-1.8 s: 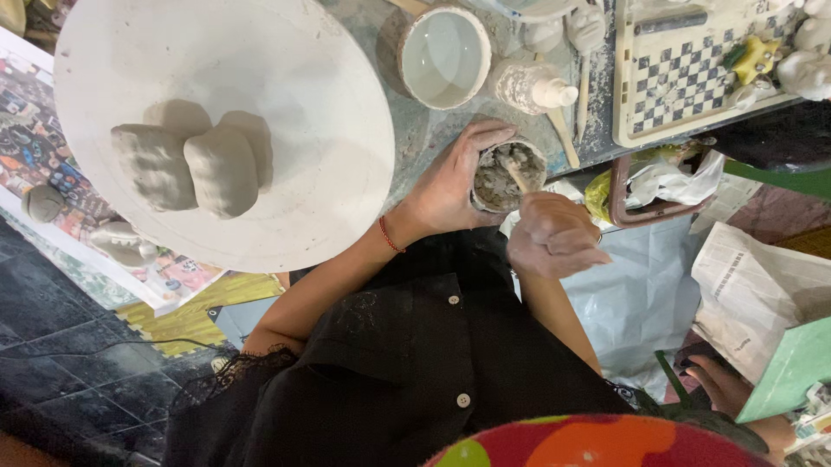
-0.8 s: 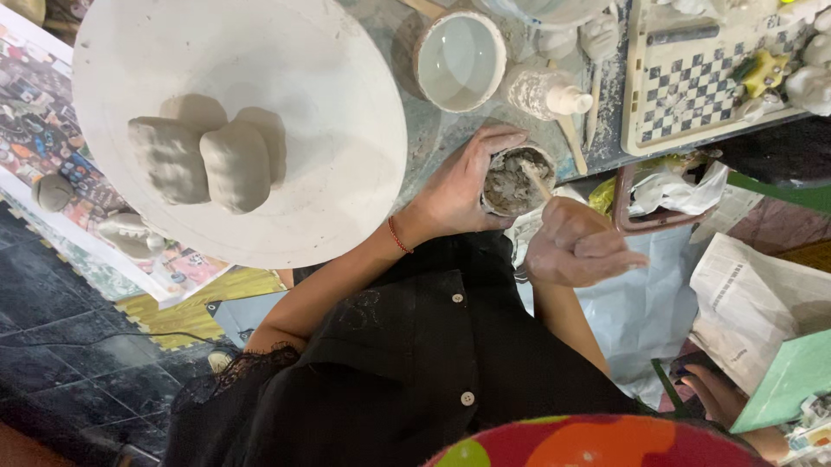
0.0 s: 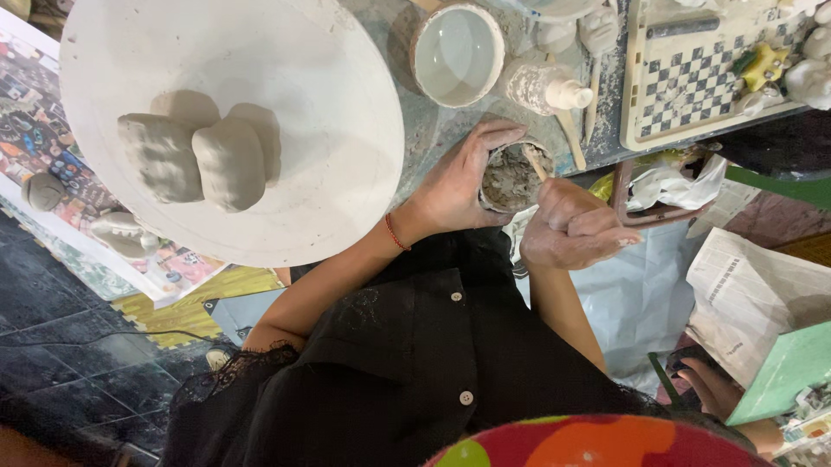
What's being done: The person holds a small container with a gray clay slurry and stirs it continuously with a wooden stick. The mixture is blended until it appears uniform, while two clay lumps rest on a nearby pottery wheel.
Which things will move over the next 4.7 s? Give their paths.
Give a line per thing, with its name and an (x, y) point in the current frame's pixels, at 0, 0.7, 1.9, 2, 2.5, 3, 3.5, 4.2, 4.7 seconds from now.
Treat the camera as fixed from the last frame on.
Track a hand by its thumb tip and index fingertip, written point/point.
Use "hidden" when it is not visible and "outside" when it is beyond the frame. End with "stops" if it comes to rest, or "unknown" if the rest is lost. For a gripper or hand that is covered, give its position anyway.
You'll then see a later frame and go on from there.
wooden stirring stick: (536, 166) (524, 181) (550, 179) (548, 176) (531, 170) (543, 175) (526, 179) (523, 147) (499, 190)
right hand: (635, 242)/(578, 239) (616, 272)/(558, 258) (684, 239)/(629, 223) (674, 238)/(644, 204) (632, 233)/(579, 225) (664, 229)/(607, 225) (631, 250)/(578, 239) (645, 130)/(600, 171) (525, 223)/(522, 233)

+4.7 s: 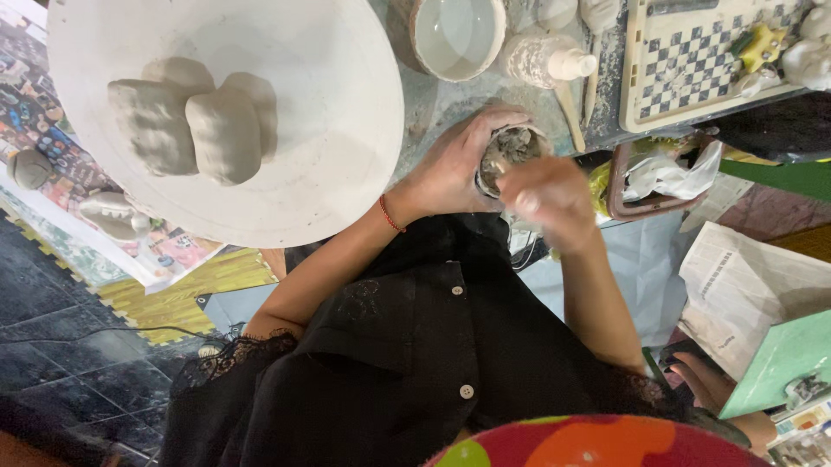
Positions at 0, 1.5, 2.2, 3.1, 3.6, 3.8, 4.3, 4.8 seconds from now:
small cup of gray clay slurry: (510, 157) (513, 162) (514, 163) (513, 164) (512, 164) (512, 165) (520, 172) (520, 172)
wooden stirring stick: (501, 169) (522, 185) (560, 236) (518, 195) (558, 220) (597, 217) (546, 178) (551, 190)
left hand: (513, 210)/(521, 118) (513, 203)/(520, 116) (513, 204)/(517, 118) (505, 210)/(520, 119) (510, 209)/(520, 117) (506, 210)/(525, 120) (503, 210)/(537, 129) (505, 205)/(538, 131)
right hand: (528, 201)/(523, 214) (531, 221)/(532, 205) (587, 261)/(592, 257) (544, 224)/(537, 205) (591, 249)/(589, 236) (629, 245)/(626, 236) (577, 221)/(562, 191) (572, 202)/(570, 193)

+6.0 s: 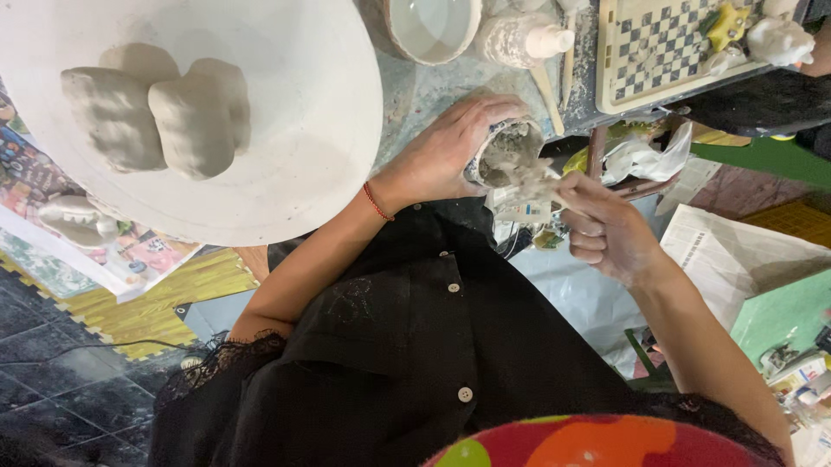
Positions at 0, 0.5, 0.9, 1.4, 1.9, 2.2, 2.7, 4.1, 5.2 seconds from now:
wooden stirring stick: (548, 191) (521, 173) (531, 161) (539, 179) (514, 149) (530, 146) (536, 159) (511, 163) (500, 172)
left hand: (487, 198)/(521, 107) (498, 197)/(513, 106) (492, 197)/(512, 105) (497, 196)/(513, 103) (499, 187)/(511, 101) (506, 186)/(501, 99) (503, 188)/(502, 101) (499, 189)/(505, 101) (507, 188)/(502, 106)
right hand: (571, 190)/(564, 197) (530, 191)/(535, 182) (561, 193)/(550, 178) (560, 220)/(565, 199) (528, 177)/(528, 159) (561, 139)/(565, 157) (647, 214)/(590, 231) (592, 202)/(541, 214) (522, 229)/(508, 226)

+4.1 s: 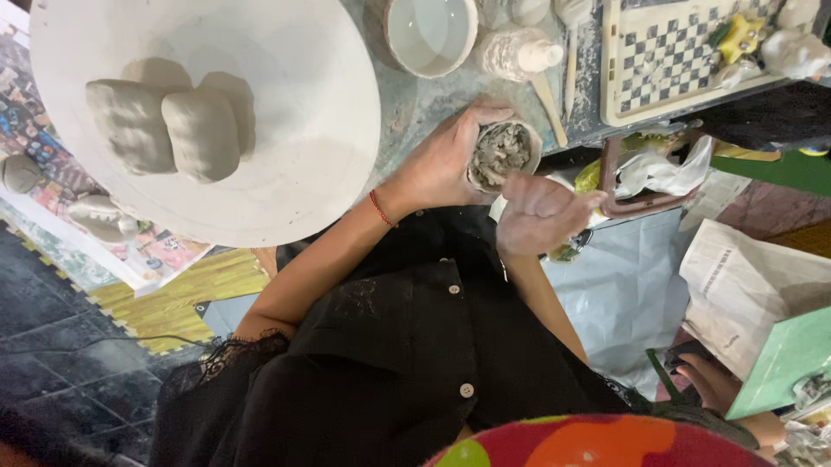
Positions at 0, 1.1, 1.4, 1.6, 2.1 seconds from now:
wooden stirring stick: (510, 174) (496, 182) (497, 179) (493, 164) (512, 184)
right hand: (589, 214)/(539, 225) (513, 238)/(503, 235) (522, 216)/(512, 221) (546, 185)/(527, 209) (593, 224)/(555, 234)

